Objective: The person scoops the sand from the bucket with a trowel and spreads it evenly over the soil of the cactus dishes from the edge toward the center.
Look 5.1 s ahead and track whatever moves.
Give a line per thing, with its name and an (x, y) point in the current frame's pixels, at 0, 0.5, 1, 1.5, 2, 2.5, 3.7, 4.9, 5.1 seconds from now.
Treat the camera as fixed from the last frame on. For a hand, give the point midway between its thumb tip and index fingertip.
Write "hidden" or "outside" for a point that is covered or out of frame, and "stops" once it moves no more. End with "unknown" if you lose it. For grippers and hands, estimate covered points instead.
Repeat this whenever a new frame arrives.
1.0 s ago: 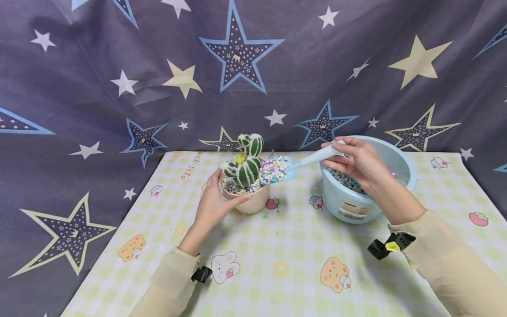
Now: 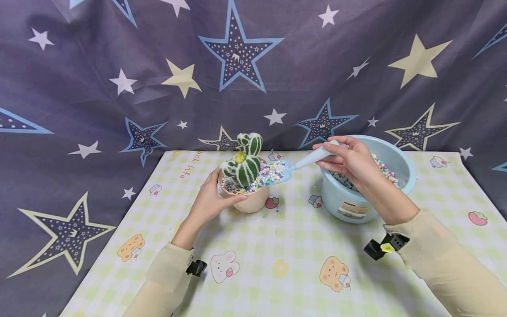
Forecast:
light blue plastic trowel: (295, 166) (294, 165) (291, 163) (289, 166) (286, 166) (284, 165) (277, 163) stops
right hand: (318, 142) (316, 139) (311, 138) (308, 139) (304, 138) (299, 138) (283, 137) stops

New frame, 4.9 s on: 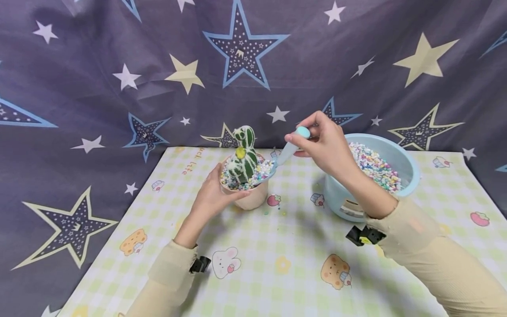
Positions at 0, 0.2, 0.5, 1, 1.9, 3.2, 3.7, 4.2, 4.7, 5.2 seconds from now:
light blue plastic trowel: (280, 161) (280, 162) (278, 162) (277, 163) (274, 164) (280, 157) (281, 155) (287, 151) (342, 127) (411, 118)
right hand: (287, 134) (286, 135) (284, 136) (283, 136) (280, 136) (286, 124) (288, 125) (299, 117) (379, 100) (438, 78)

